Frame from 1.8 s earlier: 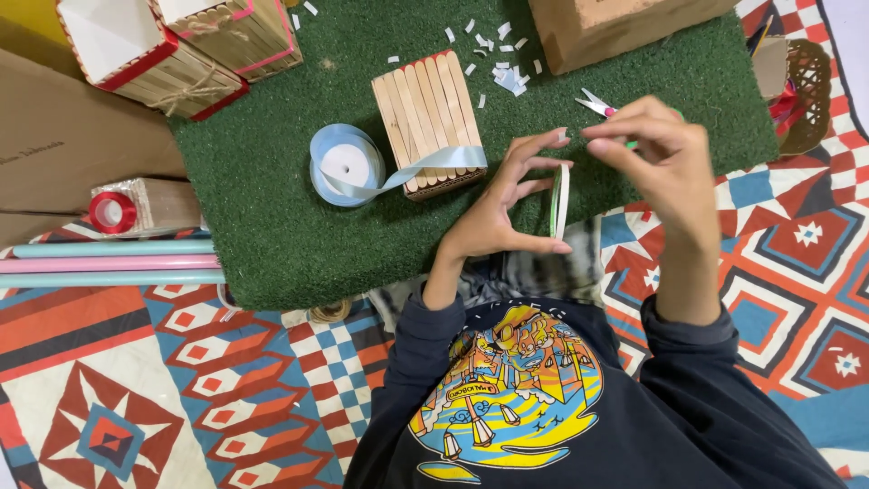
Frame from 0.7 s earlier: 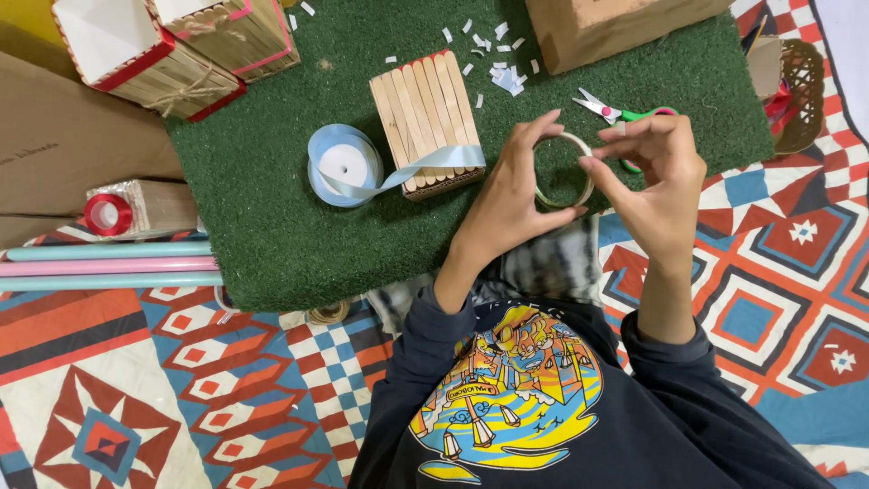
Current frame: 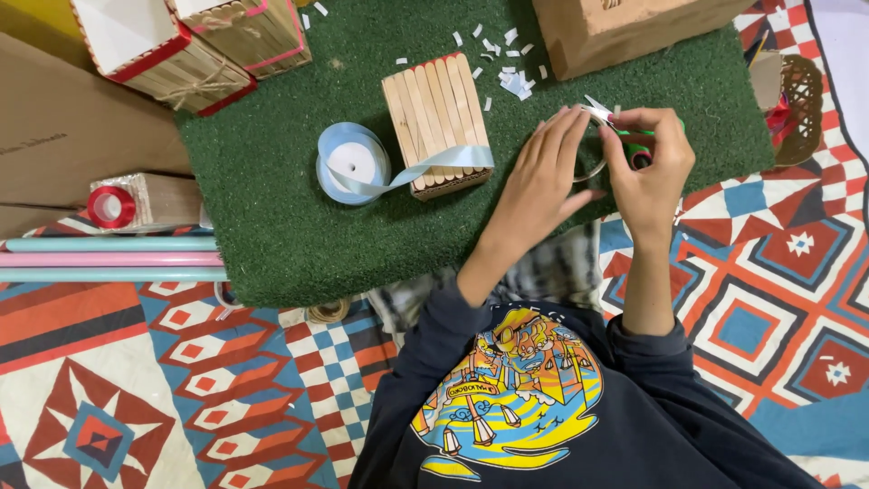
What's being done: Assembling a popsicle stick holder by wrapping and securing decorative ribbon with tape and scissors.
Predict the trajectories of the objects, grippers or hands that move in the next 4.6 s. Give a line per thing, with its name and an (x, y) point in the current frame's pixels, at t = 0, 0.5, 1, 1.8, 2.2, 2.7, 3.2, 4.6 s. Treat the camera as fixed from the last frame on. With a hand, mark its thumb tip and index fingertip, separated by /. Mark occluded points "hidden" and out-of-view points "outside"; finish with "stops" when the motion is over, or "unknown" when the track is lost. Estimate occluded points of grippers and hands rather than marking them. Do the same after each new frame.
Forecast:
light blue satin ribbon: (410, 173) (435, 168) (434, 172) (412, 191) (408, 193) (402, 194) (376, 202) (373, 199)
left hand: (593, 192)/(586, 109) (467, 177)/(446, 138) (457, 174)/(434, 162) (404, 195)/(396, 193) (402, 199)/(397, 197) (390, 188)/(393, 202) (389, 201)/(399, 210) (380, 204)/(398, 190)
right hand: (601, 125)/(622, 117) (503, 141)/(514, 120) (477, 160)/(470, 130) (453, 171)/(431, 154) (452, 168)/(431, 158) (435, 176)/(426, 172) (413, 197)/(422, 196) (416, 181)/(424, 193)

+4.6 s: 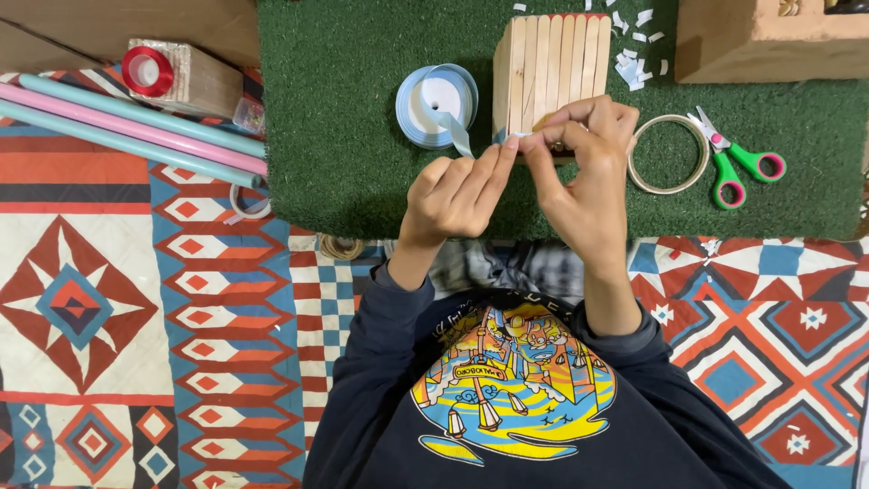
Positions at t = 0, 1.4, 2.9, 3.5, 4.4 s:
light blue satin ribbon: (482, 141) (522, 137) (498, 125) stops
left hand: (492, 149)/(512, 140) (508, 128)/(517, 125) (509, 136)/(510, 154) stops
right hand: (527, 138)/(530, 153) (536, 142)/(533, 134) (525, 140)/(526, 147) (522, 140)/(524, 136) (525, 141)/(528, 142)

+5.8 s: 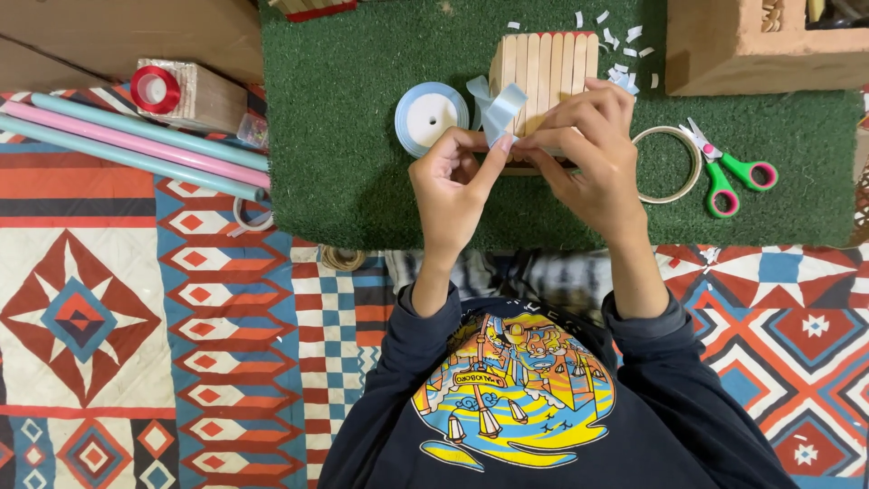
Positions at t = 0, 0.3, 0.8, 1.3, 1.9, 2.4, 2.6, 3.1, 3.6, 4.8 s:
light blue satin ribbon: (497, 117) (506, 118) (503, 117) (506, 118) (505, 119) (508, 122) (508, 122) (507, 125) (519, 124) (511, 142)
left hand: (506, 145)/(496, 155) (506, 145)/(495, 155) (507, 143)/(495, 151) (507, 146)/(496, 153) (506, 146)/(494, 155) (508, 147)/(497, 154) (506, 148)/(497, 152) (504, 145)/(495, 147) (518, 137)/(504, 144) (500, 141)/(489, 131)
right hand: (518, 149)/(527, 146) (522, 148)/(524, 144) (519, 146)/(534, 144) (519, 146)/(532, 143) (519, 142)/(533, 148) (522, 144)/(527, 147) (521, 141)/(532, 145) (528, 146)/(539, 153) (659, 86)/(667, 80) (562, 154)/(552, 126)

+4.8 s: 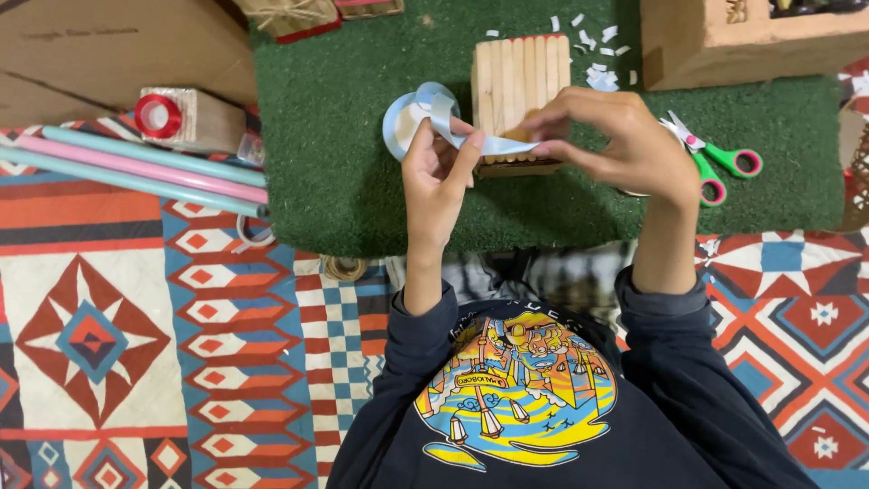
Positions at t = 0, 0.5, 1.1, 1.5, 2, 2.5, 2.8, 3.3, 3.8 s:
light blue satin ribbon: (492, 144) (492, 128) (486, 147) (482, 151) (480, 153) (480, 154) (459, 155) (465, 155) (473, 151)
left hand: (481, 143)/(470, 134) (489, 142)/(485, 126) (474, 144)/(460, 147) (470, 150)/(453, 150) (467, 152)/(452, 162) (467, 152)/(455, 154) (469, 152)/(455, 151) (470, 147)/(461, 155) (471, 182)/(479, 155)
right hand: (542, 152)/(529, 126) (536, 148)/(528, 123) (526, 149)/(525, 130) (525, 146)/(524, 133) (522, 148)/(523, 133) (521, 151)/(512, 137) (509, 164)/(485, 150) (485, 178)/(476, 150) (492, 184)/(500, 138)

